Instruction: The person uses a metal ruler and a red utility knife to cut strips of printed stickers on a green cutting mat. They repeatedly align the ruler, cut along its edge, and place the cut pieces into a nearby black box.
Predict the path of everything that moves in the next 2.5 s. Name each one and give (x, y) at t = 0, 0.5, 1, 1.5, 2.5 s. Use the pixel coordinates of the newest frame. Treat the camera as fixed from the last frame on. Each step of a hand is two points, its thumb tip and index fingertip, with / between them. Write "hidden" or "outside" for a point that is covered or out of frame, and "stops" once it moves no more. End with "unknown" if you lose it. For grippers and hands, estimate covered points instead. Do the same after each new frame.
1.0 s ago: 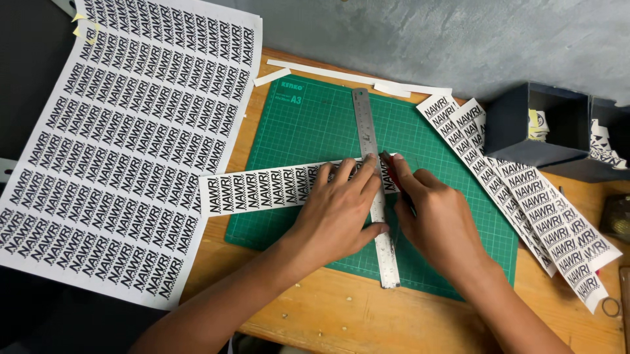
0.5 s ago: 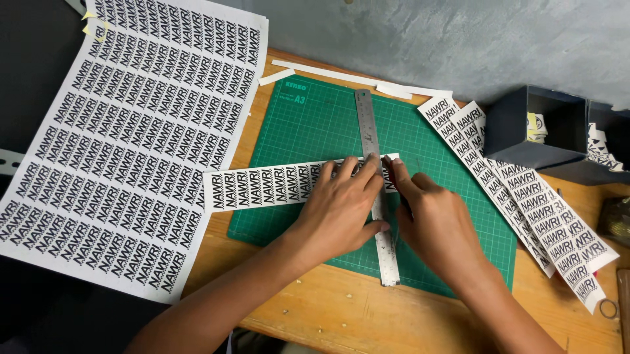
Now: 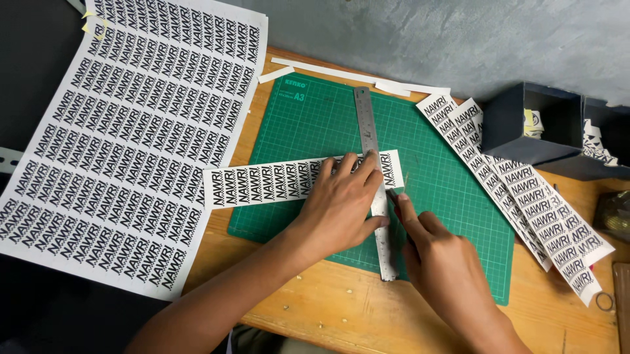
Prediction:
red utility knife: (396, 206) (398, 171) (389, 172) (433, 172) (426, 170)
right hand: (412, 243)/(402, 197) (410, 199)/(401, 160) (406, 208)/(393, 164) (426, 191)/(443, 156) (416, 185)/(428, 165)

